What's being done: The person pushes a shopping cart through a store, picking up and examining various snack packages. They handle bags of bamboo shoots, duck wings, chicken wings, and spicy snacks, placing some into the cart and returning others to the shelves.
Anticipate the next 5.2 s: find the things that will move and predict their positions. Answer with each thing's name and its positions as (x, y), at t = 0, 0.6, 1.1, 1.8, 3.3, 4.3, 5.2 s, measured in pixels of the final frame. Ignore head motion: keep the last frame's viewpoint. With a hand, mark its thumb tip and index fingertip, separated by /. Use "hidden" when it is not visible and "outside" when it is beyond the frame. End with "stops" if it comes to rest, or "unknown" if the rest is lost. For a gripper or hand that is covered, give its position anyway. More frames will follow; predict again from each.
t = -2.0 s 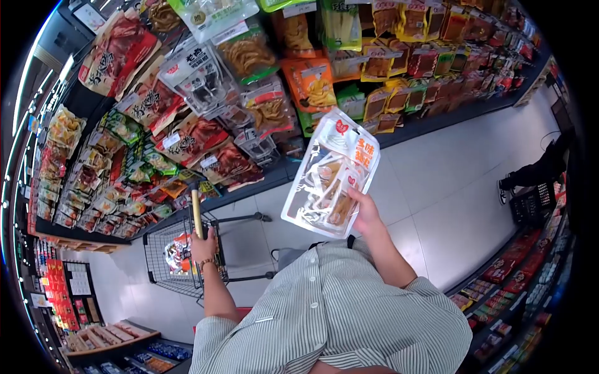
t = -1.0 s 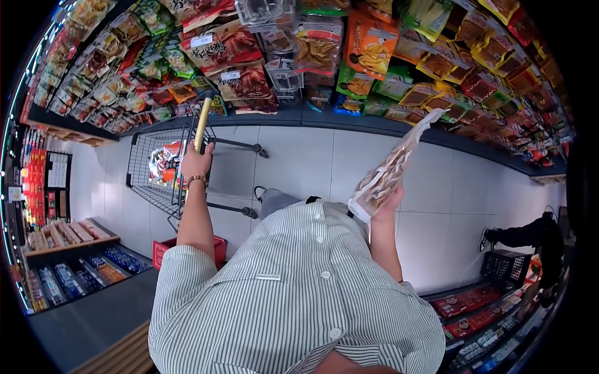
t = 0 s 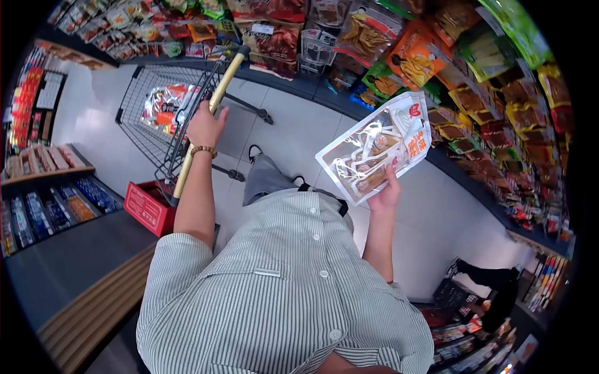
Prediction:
wire shopping cart with gold handle: (170, 117) (165, 99) (169, 83) (192, 73) (152, 90) (149, 106) (149, 91)
clear and white snack bag with orange lettering: (376, 148) (334, 71) (329, 49) (337, 38) hidden hidden hidden
left hand: (227, 111)/(207, 113) (227, 109)/(210, 106) (224, 104)/(209, 99) (224, 110)/(209, 109) (206, 91)/(195, 91) (164, 141)/(161, 137) (137, 115)/(138, 116)
right hand: (389, 166)/(380, 152) (339, 81)/(346, 77) (334, 54)/(340, 53) (339, 40)/(346, 38) (186, 25)/(184, 16) (66, 117)/(69, 109) (185, 47)/(178, 44)

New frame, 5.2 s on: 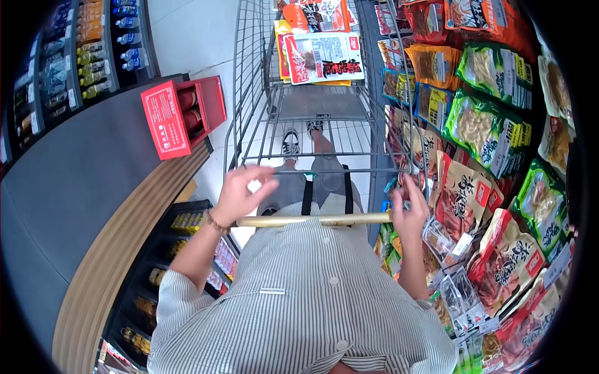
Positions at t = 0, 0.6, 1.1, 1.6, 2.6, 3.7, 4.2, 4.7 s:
wire shopping cart with gold handle: (316, 98) (329, 85) (324, 73) (324, 73) (313, 68) (309, 58) (304, 54) (310, 55)
white and red duck wing packet: (323, 58) (326, 51) (342, 44) (323, 46) (315, 37) (301, 31) (337, 8) (300, 21)
yellow and pink spicy snack packet: (282, 52) (282, 52) (282, 52) (282, 52) (345, 44) (332, 21) (350, 7) (328, 17)
left hand: (276, 186)/(273, 172) (306, 58)/(298, 61) (331, 65)/(329, 56) (289, 56)/(285, 54) (332, 62)/(332, 60) (305, 33)/(301, 37) (346, 33)/(340, 32) (298, 33)/(291, 35)
right hand: (399, 194)/(406, 176) (402, 193)/(418, 181) (405, 182)/(418, 169) (405, 180)/(418, 169) (401, 175)/(409, 165) (396, 154)/(404, 147) stops

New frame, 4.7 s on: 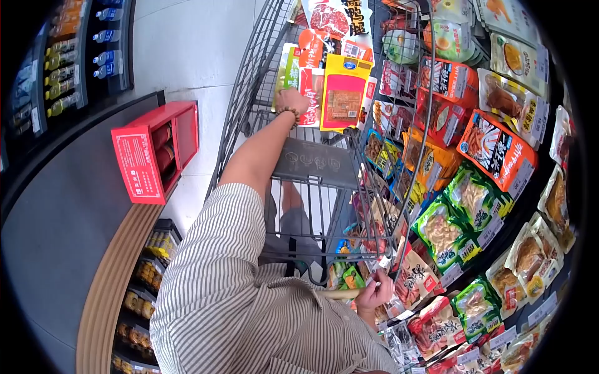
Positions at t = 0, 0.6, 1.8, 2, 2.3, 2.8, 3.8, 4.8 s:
wire shopping cart with gold handle: (316, 150) (323, 143) (331, 138) (333, 134) (340, 132) (353, 97) (407, 3) hidden
white and red duck wing packet: (314, 97) (331, 85) stops
yellow and pink spicy snack packet: (344, 93) (364, 88) stops
white duck leg packet with black lettering: (337, 18) (340, 18) (367, 25) (367, 25) (372, 25) outside hidden hidden
left hand: (304, 100)/(295, 97) (320, 23)/(308, 19) (341, 23)/(314, 6) (344, 23)/(326, 15) (349, 21)/(343, 21) (325, 1)/(317, 4) unknown
right hand: (374, 281)/(379, 271) (374, 281)/(379, 272) (376, 281)/(379, 272) (376, 280)/(380, 271) (378, 277)/(382, 269) (395, 260)/(403, 250) (463, 117)/(469, 110) unknown

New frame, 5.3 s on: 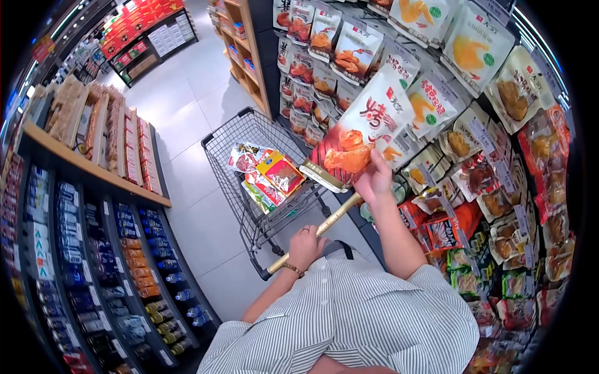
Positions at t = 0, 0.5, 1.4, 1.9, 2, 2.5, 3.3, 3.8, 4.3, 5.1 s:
wire shopping cart with gold handle: (267, 187) (242, 157) (211, 116) (195, 107) (193, 106) (191, 96) (196, 81) (198, 75) (195, 70) (179, 64)
white and red roasted chicken wing pouch: (360, 131) (305, 92) (290, 56) (257, 36) (252, 34) (242, 20) outside stops
left hand: (326, 241)/(316, 233) (285, 209)/(275, 200) (231, 160)/(222, 160) (218, 141)/(212, 141) (216, 138)/(210, 137) (210, 127)/(203, 125) (205, 109)/(199, 112) (202, 101)/(196, 104) (199, 94)/(194, 96) (189, 79)/(186, 80)
right hand: (373, 151)/(358, 135) (306, 109)/(308, 105) (292, 70)/(298, 67) (260, 50)/(268, 47) (255, 47)/(263, 45) (244, 35)/(253, 32) outside outside outside (226, 53)/(236, 47)

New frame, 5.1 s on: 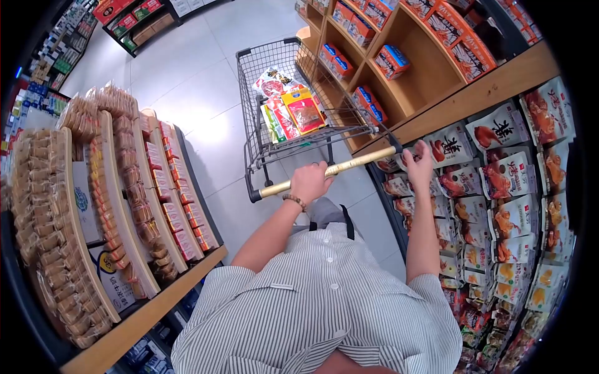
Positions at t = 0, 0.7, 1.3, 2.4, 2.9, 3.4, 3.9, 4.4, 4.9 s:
wire shopping cart with gold handle: (292, 117) (293, 81) (280, 81) (251, 121) (259, 140) (272, 171) (293, 205) (315, 243) (334, 264)
left hand: (333, 181)/(321, 175) (258, 135)/(250, 133) (232, 130)/(219, 122) (187, 142)/(182, 124) (196, 145)/(196, 123) (209, 155)/(214, 131) (228, 176)/(237, 152) (261, 190)/(273, 169) (299, 198)/(313, 182)
right hand: (406, 151)/(419, 142) (348, 128)/(361, 121) (338, 126)/(358, 122) (267, 203)/(294, 207) (252, 229)/(275, 240) (244, 253)/(264, 268) (250, 276)/(266, 291) (260, 290)/(273, 305) (267, 294)/(281, 310)

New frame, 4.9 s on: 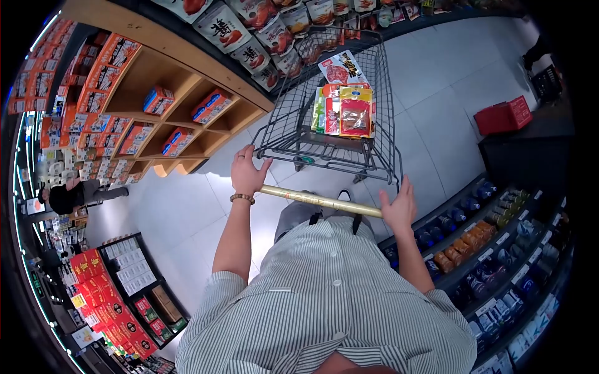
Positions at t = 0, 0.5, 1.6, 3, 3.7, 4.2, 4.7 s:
wire shopping cart with gold handle: (337, 117) (338, 83) (373, 37) (390, 47) (387, 45) stops
white and red duck wing packet: (333, 115) (333, 115) (333, 115) (333, 115) (399, 68) (407, 49) (416, 55)
yellow and pink spicy snack packet: (356, 111) (356, 111) (356, 111) (416, 45) (411, 38) (411, 38) hidden
left hand: (270, 161)/(254, 149) (284, 113)/(270, 94) (320, 52)/(313, 36) (332, 45)/(327, 32) stops
right hand: (383, 193)/(407, 177) (390, 168)/(407, 159) (397, 79)/(403, 74) (412, 64)/(417, 70) (399, 94)/(398, 99) (413, 61)/(413, 62) (403, 84)/(403, 89)

